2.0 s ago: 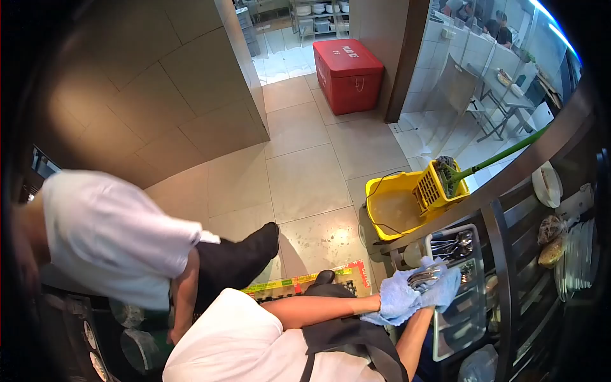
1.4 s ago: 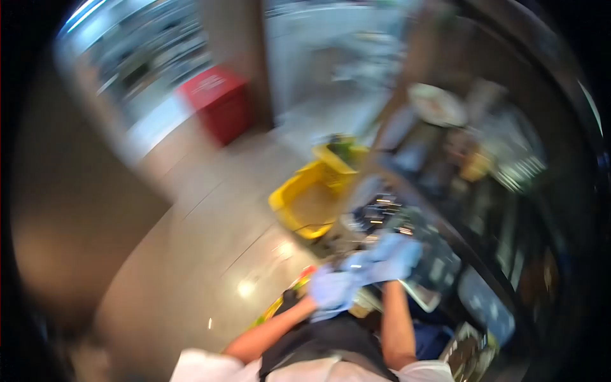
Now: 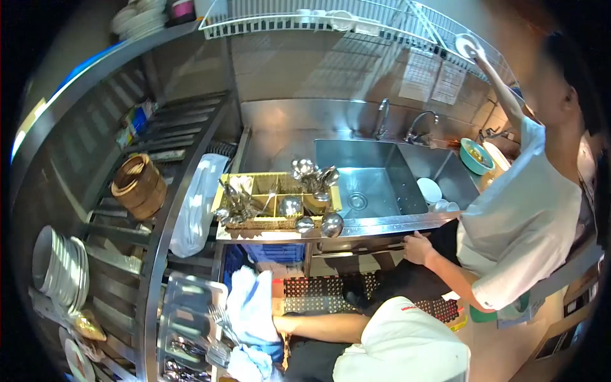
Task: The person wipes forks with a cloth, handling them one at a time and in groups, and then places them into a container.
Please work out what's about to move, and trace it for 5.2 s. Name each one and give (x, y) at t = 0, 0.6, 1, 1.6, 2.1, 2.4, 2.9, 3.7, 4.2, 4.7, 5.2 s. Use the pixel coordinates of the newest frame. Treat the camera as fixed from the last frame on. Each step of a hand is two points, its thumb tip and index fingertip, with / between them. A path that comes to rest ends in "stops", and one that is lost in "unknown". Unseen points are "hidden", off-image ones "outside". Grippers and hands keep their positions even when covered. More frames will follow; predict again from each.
light blue cloth: (252, 320) (235, 346) (231, 363) outside outside (242, 380) outside outside outside outside outside
bunch of metal forks: (220, 346) (218, 368) (220, 377) outside outside outside outside outside outside outside outside
left hand: (256, 317)/(258, 318) (256, 367)/(259, 367) (248, 372)/(252, 371) outside outside outside outside outside outside outside outside
right hand: (237, 319)/(238, 320) (215, 342)/(217, 341) (198, 351)/(200, 352) outside outside outside outside outside outside/(235, 381) outside outside/(192, 380)

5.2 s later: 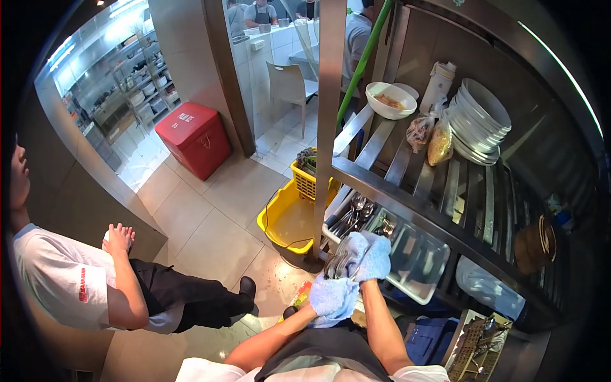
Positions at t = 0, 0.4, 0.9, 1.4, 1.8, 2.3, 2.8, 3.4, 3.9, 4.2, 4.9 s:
light blue cloth: (349, 279) (349, 279) (346, 286) (344, 285) (341, 281) (341, 278) (349, 286) (333, 297) (346, 300) (344, 292) (344, 291)
bunch of metal forks: (337, 265) (317, 266) (326, 272) (321, 273) (315, 274) (322, 265) (323, 277) (314, 268) (323, 275) (330, 266) (339, 262)
left hand: (351, 284)/(349, 283) (336, 285)/(337, 285) (342, 284)/(343, 286) (343, 293)/(345, 291) (334, 290)/(338, 290) (341, 284)/(342, 283) (338, 297)/(341, 294) (332, 278)/(329, 285) (338, 292)/(339, 293) (341, 283)/(343, 285) (346, 280)/(347, 284)
right hand: (362, 239)/(373, 238) (381, 245)/(380, 246) (358, 242)/(355, 247) (360, 242)/(358, 242) (362, 245)/(370, 239) (353, 240)/(349, 243) (400, 236)/(394, 237) (331, 267)/(329, 267) (359, 273)/(360, 272) (357, 278)/(360, 267) (359, 270)/(364, 269)

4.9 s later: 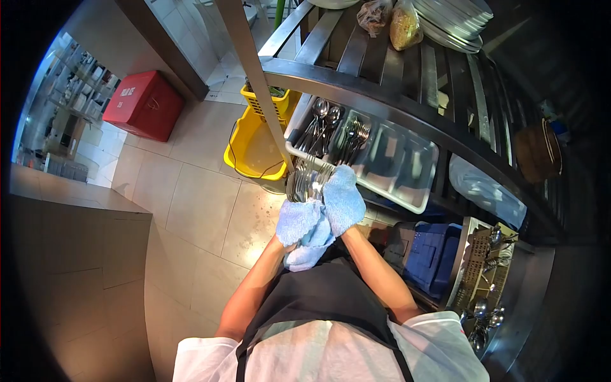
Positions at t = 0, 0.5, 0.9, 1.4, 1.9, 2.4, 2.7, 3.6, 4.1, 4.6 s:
light blue cloth: (321, 218) (325, 216) (332, 206) (334, 207) (340, 208) (346, 200) (349, 197) (353, 199) (316, 230) (322, 211)
bunch of metal forks: (305, 185) (312, 186) (310, 188) (308, 191) (316, 195) (296, 193) (299, 201) (327, 223) (307, 198) (300, 188)
left hand: (319, 206)/(321, 210) (325, 208)/(322, 210) (326, 209)/(323, 206) (331, 209)/(328, 212) (332, 213)/(334, 214) (322, 210)/(323, 204) (314, 211)/(319, 209) (348, 234)/(344, 233) (317, 217)/(313, 208) (316, 208)/(316, 209)
right hand: (333, 188)/(340, 186) (336, 189)/(343, 189) (332, 172)/(342, 175) (338, 185)/(345, 182) (346, 172)/(359, 167) (350, 174)/(359, 162) (357, 171)/(368, 163) (372, 156)/(384, 154) (318, 210)/(319, 203) (337, 184)/(342, 181)

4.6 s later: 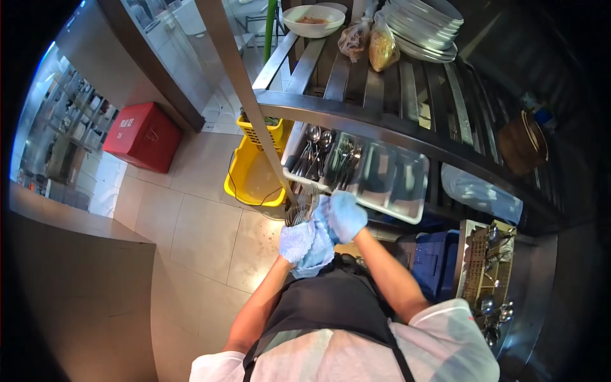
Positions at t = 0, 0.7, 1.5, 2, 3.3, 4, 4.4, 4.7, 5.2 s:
light blue cloth: (322, 229) (330, 214) (326, 229) (327, 212) (323, 204) (319, 235) (314, 230) (316, 224) (315, 222)
bunch of metal forks: (300, 209) (323, 233) (301, 218) (298, 209) (286, 205) (301, 216) (296, 209) (297, 202) (293, 201)
left hand: (316, 227)/(316, 228) (330, 233)/(333, 231) (316, 236)/(317, 235) (314, 220)/(309, 223) (301, 223)/(302, 221) (312, 235)/(313, 237) (313, 222)/(313, 224) (314, 218)/(312, 218) (313, 217)/(311, 217)
right hand: (334, 204)/(338, 200) (340, 176)/(344, 178) (336, 190)/(340, 187) (330, 174)/(336, 180) (353, 164)/(357, 162) (326, 204)/(329, 202) (316, 209)/(314, 201) (323, 194)/(323, 180) (321, 190)/(323, 180)

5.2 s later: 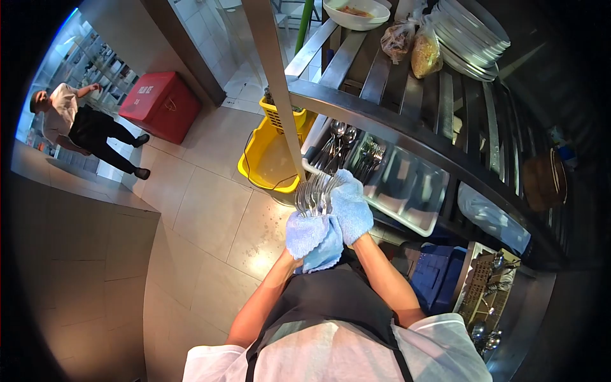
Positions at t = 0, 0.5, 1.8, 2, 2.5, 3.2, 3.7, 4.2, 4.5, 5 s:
light blue cloth: (330, 223) (333, 221) (335, 203) (339, 216) (329, 219) (326, 231) (344, 216) (337, 219) (334, 219) (338, 201)
bunch of metal forks: (311, 199) (306, 197) (303, 196) (295, 196) (295, 190) (307, 198) (321, 206) (318, 195) stops
left hand: (329, 218)/(327, 218) (325, 215)/(321, 216) (317, 221)/(312, 223) (319, 222)/(314, 223) (323, 215)/(317, 215) (324, 214)/(321, 216) (329, 231)/(331, 229) (330, 214)/(326, 208) (326, 211)/(325, 205) (334, 213)/(330, 215)
right hand: (341, 192)/(345, 181) (335, 208)/(339, 210) (350, 164)/(357, 156) (355, 187)/(359, 182) (333, 197)/(342, 195) (330, 204)/(333, 200) (357, 195)/(359, 193) (340, 195)/(349, 188) (344, 182)/(352, 177) (359, 164)/(361, 164)

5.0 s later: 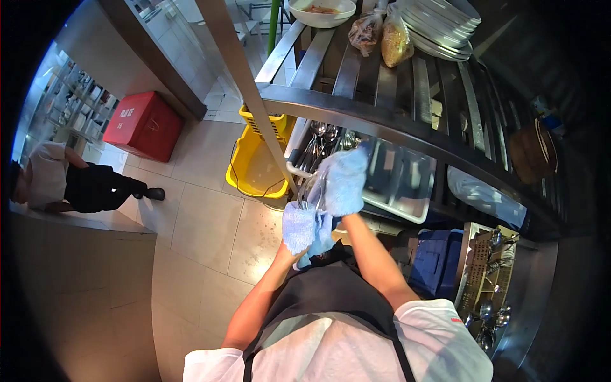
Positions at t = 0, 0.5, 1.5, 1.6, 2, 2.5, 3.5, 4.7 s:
light blue cloth: (324, 201) (322, 200) (323, 225) (325, 232) (335, 219) (325, 220) (323, 220) (348, 219)
bunch of metal forks: (305, 198) (315, 199) (294, 199) (303, 206) (311, 211) (310, 195) (304, 185) (316, 194)
left hand: (321, 212)/(318, 216) (323, 216)/(320, 212) (312, 214)/(310, 218) (316, 223)/(314, 226) (323, 235)/(327, 232) (314, 223)/(313, 213) (314, 228)/(314, 223) (316, 234)/(317, 232)
right hand: (340, 161)/(343, 160) (329, 175)/(329, 175) (338, 198)/(341, 199) (327, 206)/(331, 207) (344, 197)/(348, 191) (324, 206)/(327, 202) (321, 199)/(325, 196) (351, 200)/(354, 200)

